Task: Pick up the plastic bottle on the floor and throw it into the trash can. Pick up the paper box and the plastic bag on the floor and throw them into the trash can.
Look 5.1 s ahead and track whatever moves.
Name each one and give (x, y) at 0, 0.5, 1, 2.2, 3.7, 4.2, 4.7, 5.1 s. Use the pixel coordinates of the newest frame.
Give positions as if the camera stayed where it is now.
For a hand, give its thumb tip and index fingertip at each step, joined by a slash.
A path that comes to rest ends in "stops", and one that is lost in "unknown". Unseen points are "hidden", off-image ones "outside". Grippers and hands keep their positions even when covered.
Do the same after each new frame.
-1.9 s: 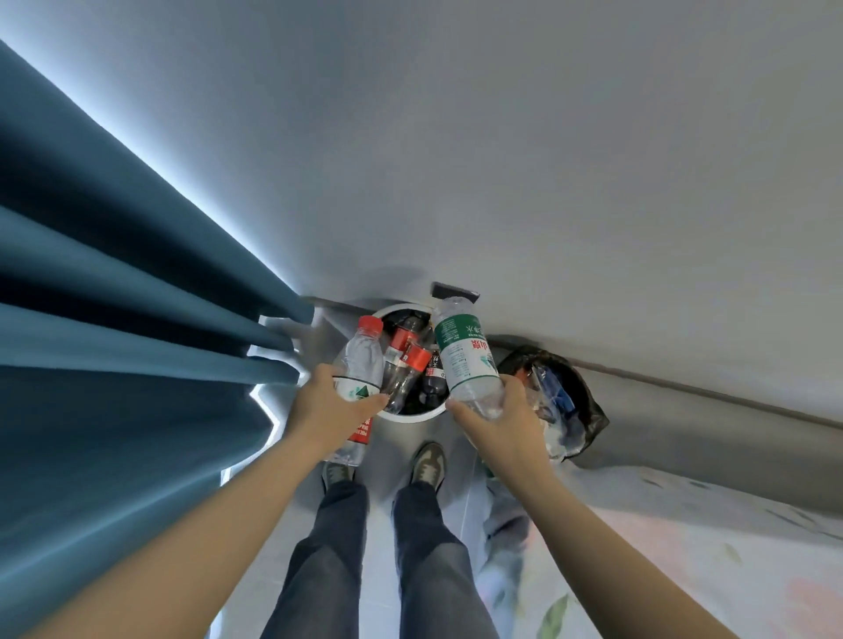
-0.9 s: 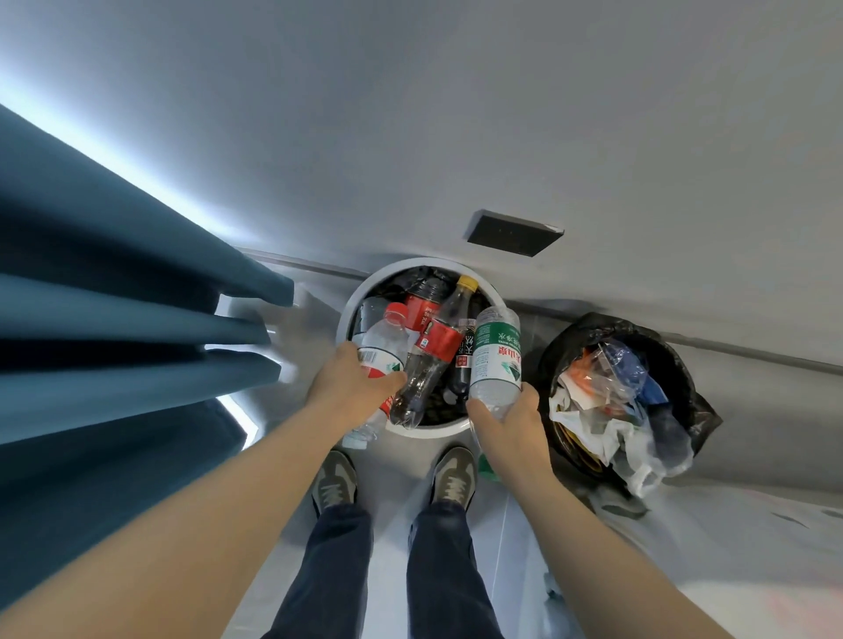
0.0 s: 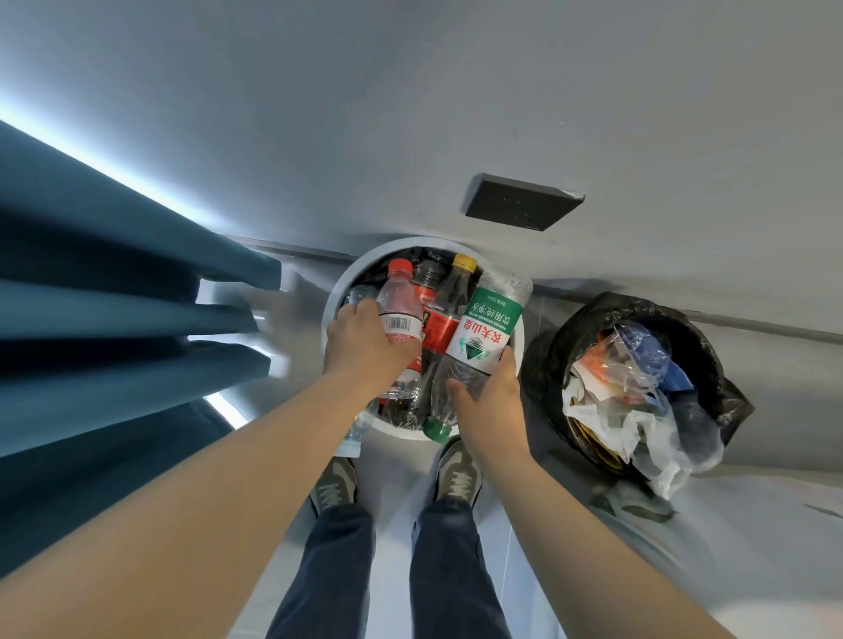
left hand: (416, 342)/(382, 317) (412, 338)/(375, 324) (408, 361)/(365, 338) unknown
right hand: (448, 382)/(491, 347) (455, 380)/(501, 347) (473, 395)/(514, 357) unknown

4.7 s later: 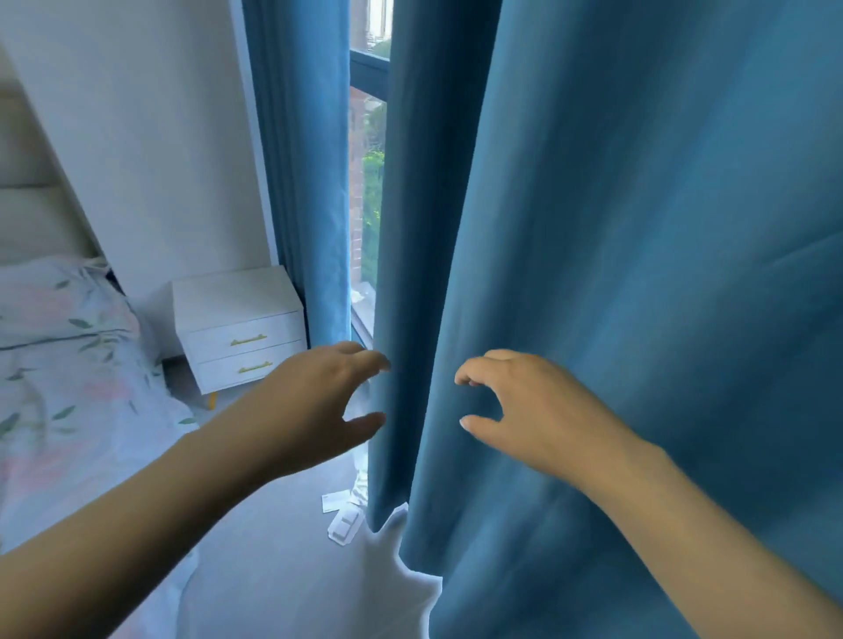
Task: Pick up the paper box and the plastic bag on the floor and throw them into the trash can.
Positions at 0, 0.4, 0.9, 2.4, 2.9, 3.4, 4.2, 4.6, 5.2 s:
flat white paper box: (345, 524) (345, 524) (345, 524) (345, 524) (345, 524) (343, 519) (330, 518) (326, 516) (319, 472)
small clear plastic bag: (360, 490) (360, 490) (360, 490) (360, 490) (360, 490) (360, 490) (359, 487) (358, 487) (351, 454)
left hand: (395, 409)/(402, 356) (279, 360)/(287, 329) (262, 346)/(266, 332) (330, 496)/(324, 490) (350, 512)/(343, 490) (350, 520)/(341, 490) (337, 518)/(328, 504) (334, 516)/(328, 501) (326, 470)/(316, 460)
right hand: (455, 408)/(447, 371) (334, 366)/(329, 346) (309, 351)/(307, 341) (373, 467)/(374, 460) (397, 488)/(401, 477) (373, 490)/(376, 468) (364, 503)/(365, 478) (372, 494)/(368, 487) (367, 460)/(368, 457)

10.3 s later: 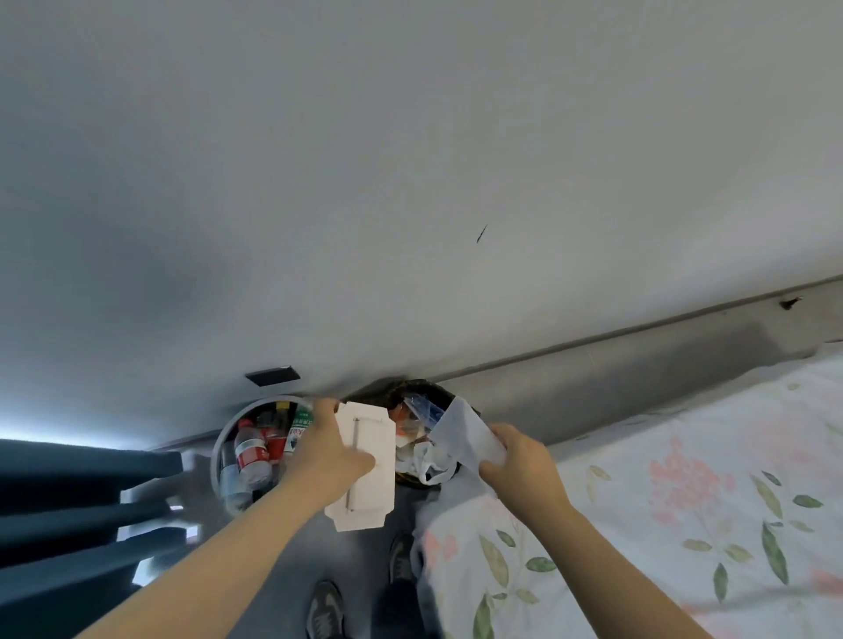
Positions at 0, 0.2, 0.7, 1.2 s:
flat white paper box: (361, 465) (378, 438) (393, 433) (404, 415)
small clear plastic bag: (465, 435) (454, 420) (437, 427) (438, 431)
left hand: (367, 453)/(342, 407) (380, 431)/(358, 403) (392, 426)/(377, 411) (404, 420)/(391, 409)
right hand: (487, 464)/(483, 437) (469, 438)/(469, 417) (453, 438)/(452, 429) (439, 436)/(448, 418)

